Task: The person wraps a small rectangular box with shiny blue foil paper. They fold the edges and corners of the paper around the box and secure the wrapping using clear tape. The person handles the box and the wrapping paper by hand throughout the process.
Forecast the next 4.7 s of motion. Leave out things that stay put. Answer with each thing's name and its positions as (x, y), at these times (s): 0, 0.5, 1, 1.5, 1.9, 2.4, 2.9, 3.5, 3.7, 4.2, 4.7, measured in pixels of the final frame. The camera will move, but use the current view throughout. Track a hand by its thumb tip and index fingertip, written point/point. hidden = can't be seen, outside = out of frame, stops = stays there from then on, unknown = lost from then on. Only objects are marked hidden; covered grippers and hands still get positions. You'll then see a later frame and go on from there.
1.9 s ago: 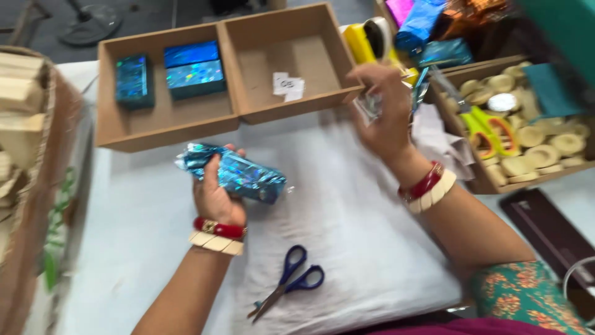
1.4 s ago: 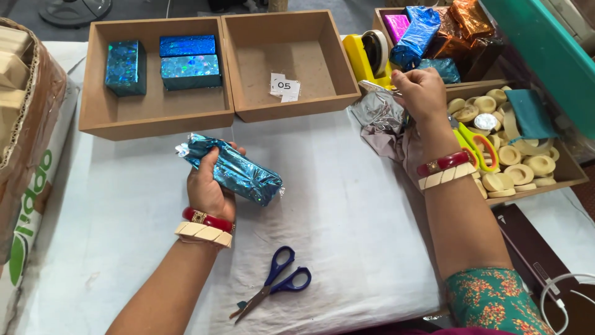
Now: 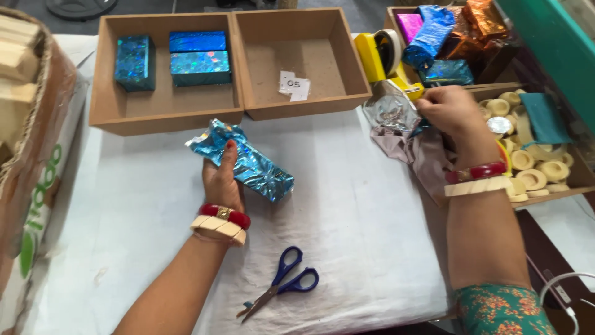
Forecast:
box in crinkled blue foil: (247, 164) (245, 153) (248, 162) (251, 163) (250, 164) (260, 164) (245, 157) stops
blue foil scrap: hidden (415, 109) (441, 106) (438, 110) (431, 111) (444, 95) (460, 236) (327, 229) (285, 212) (259, 212) (259, 212)
piece of clear tape: hidden hidden hidden hidden hidden hidden hidden (337, 138) (315, 149) (281, 166) (287, 169)
left hand: (230, 143)/(225, 132) (231, 134)/(227, 123) (238, 145)/(230, 131) (239, 146)/(234, 134) (239, 147)/(234, 138) (251, 149)/(224, 139) (340, 223)/(313, 157) (316, 199)/(305, 202) (269, 177)/(262, 162) (297, 188)/(279, 170) (283, 171)/(275, 168)
right hand: (421, 103)/(423, 107) (454, 73)/(453, 71) (447, 92)/(452, 85) (440, 84)/(451, 93) (433, 82)/(450, 100) (468, 57)/(471, 61) (360, 160)/(359, 153) (347, 121)/(347, 128) (322, 137)/(320, 143) (288, 163)/(288, 166) (295, 161)/(295, 163)

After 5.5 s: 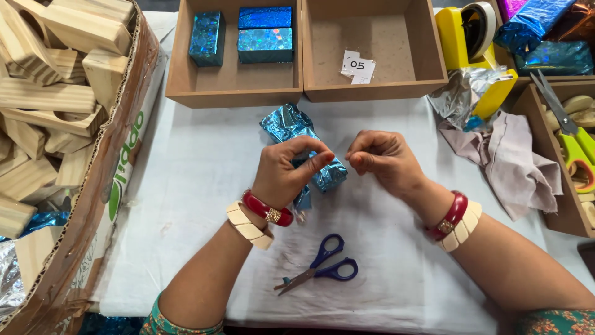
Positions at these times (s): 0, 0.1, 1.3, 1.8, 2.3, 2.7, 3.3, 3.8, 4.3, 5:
box in crinkled blue foil: (297, 136) (297, 136) (305, 149) (307, 150) (312, 158) (312, 158) (312, 158) (318, 152) (310, 172) (356, 166)
blue foil scrap: (302, 198) (302, 198) (302, 198) (302, 198) (302, 198) (345, 183) (535, 88) (528, 101) (519, 118) hidden
piece of clear tape: (341, 158) (342, 173) (327, 174) (333, 173) hidden hidden hidden hidden hidden hidden
left hand: (331, 158)/(327, 157) (330, 178)/(328, 174) (303, 189)/(317, 183) (287, 190)/(324, 181) (319, 160)/(329, 138) (311, 154)/(329, 146) (269, 123)/(245, 115) (291, 124)/(280, 121) (299, 134)/(298, 122) (361, 179)/(350, 130)
right hand: (355, 159)/(354, 159) (352, 172)/(352, 166) (361, 170)/(332, 174) (373, 174)/(342, 175) (367, 158)/(352, 138) (350, 183)/(348, 141) (543, 93)/(533, 68) (561, 70)/outside (422, 109)/(414, 89) (399, 171)/(406, 137)

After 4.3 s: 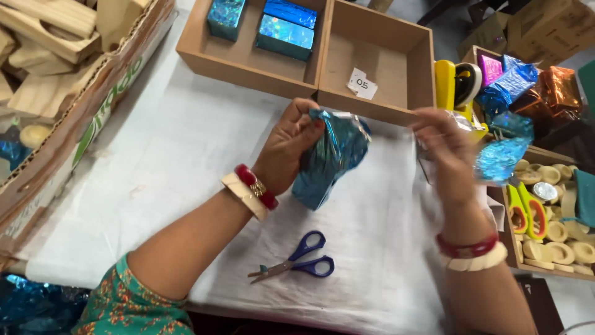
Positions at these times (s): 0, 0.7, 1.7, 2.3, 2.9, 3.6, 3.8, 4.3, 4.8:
box in crinkled blue foil: (330, 158) (363, 167) (363, 188) (358, 189) (364, 186) (344, 200) (343, 189) (353, 169) (369, 173)
left hand: (318, 124)/(319, 113) (361, 182)/(356, 137) (358, 174)/(374, 165) (365, 191)/(373, 165) (371, 208)/(369, 149) (361, 196)/(345, 140) (355, 185)/(336, 130) (344, 175)/(316, 121) (360, 175)/(337, 164)
right hand: (424, 134)/(422, 115) (399, 181)/(411, 153) (405, 191)/(408, 167) (389, 205)/(393, 203) (391, 201)/(396, 198) (373, 214)/(375, 213) (380, 184)/(382, 175) (333, 208)/(363, 159) (340, 198)/(370, 170)

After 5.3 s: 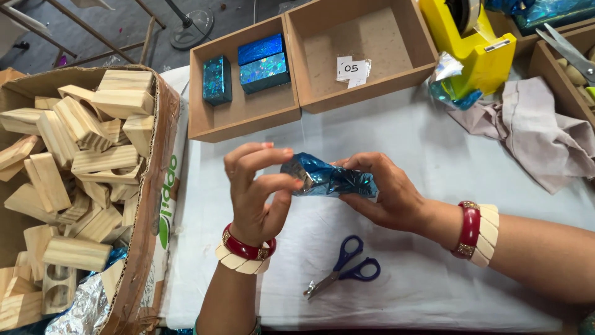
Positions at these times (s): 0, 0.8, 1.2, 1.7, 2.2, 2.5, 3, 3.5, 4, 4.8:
box in crinkled blue foil: (329, 179) (325, 181) (321, 181) (320, 176) (325, 172) (326, 180) (318, 179) (315, 179) (312, 174) (310, 168)
left hand: (286, 184)/(291, 185) (285, 163)/(273, 173) (279, 157)/(268, 168) (278, 153)/(271, 160) (328, 176)/(315, 139) (316, 165)/(319, 159) (302, 163)/(297, 162) (314, 166)/(301, 149) (301, 160)/(291, 149) (285, 147)/(272, 127)
right hand: (343, 197)/(352, 166) (343, 199)/(348, 166) (341, 200)/(343, 166) (344, 196)/(340, 176) (347, 189)/(343, 168) (344, 195)/(341, 170) (342, 195)/(336, 164) (341, 200)/(330, 179) (403, 105)/(412, 89) (536, 12)/(544, 17)

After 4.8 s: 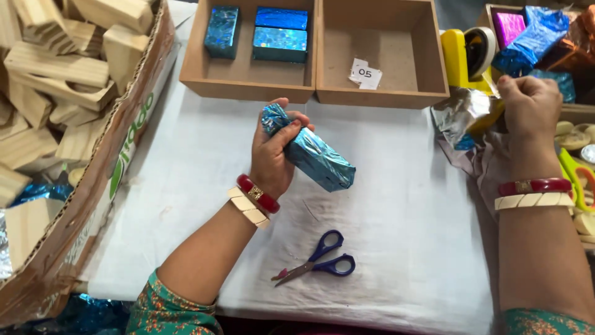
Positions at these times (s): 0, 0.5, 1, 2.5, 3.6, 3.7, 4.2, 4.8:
box in crinkled blue foil: (311, 153) (312, 149) (322, 149) (343, 188) (336, 150) (344, 154) (354, 165) (353, 150)
left hand: (293, 123)/(285, 99) (295, 122)/(288, 104) (305, 123)/(296, 106) (353, 173)/(351, 137) (283, 116)/(264, 103) (291, 117)/(276, 103) (342, 177)/(346, 151) (344, 165)/(341, 138)
right hand: (505, 84)/(506, 91) (530, 79)/(531, 78) (531, 104)/(563, 86) (352, 204)/(374, 112) (362, 169)/(395, 117) (367, 168)/(398, 122) (367, 180)/(372, 151) (479, 143)/(548, 84)

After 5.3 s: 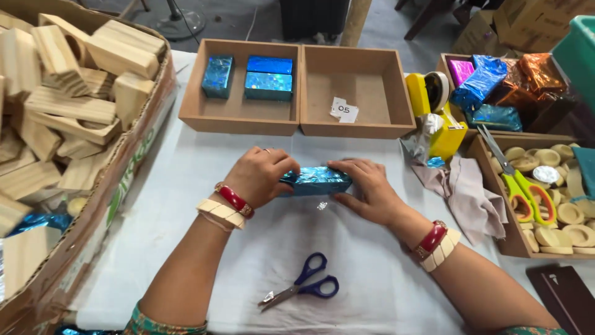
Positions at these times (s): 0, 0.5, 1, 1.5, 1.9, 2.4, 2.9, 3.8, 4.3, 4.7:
box in crinkled blue foil: (314, 181) (320, 182) (320, 177) (339, 179) (345, 184) (344, 179) (335, 179) (339, 191) (337, 187) (326, 183)
left hand: (291, 191)/(294, 171) (316, 182)/(309, 171) (330, 193)/(320, 163) (327, 204)/(320, 167) (334, 201)/(328, 173) (334, 195)/(314, 180) (337, 197)/(322, 182) (332, 206)/(322, 184) (331, 201)/(314, 179) (324, 195)/(305, 173)
right hand: (336, 197)/(332, 162) (333, 202)/(333, 173) (337, 201)/(348, 169) (349, 192)/(353, 170) (355, 189)/(359, 175) (376, 183)/(378, 168) (353, 187)/(351, 175) (345, 200)/(343, 184) (329, 190)/(331, 179) (338, 190)/(328, 143)

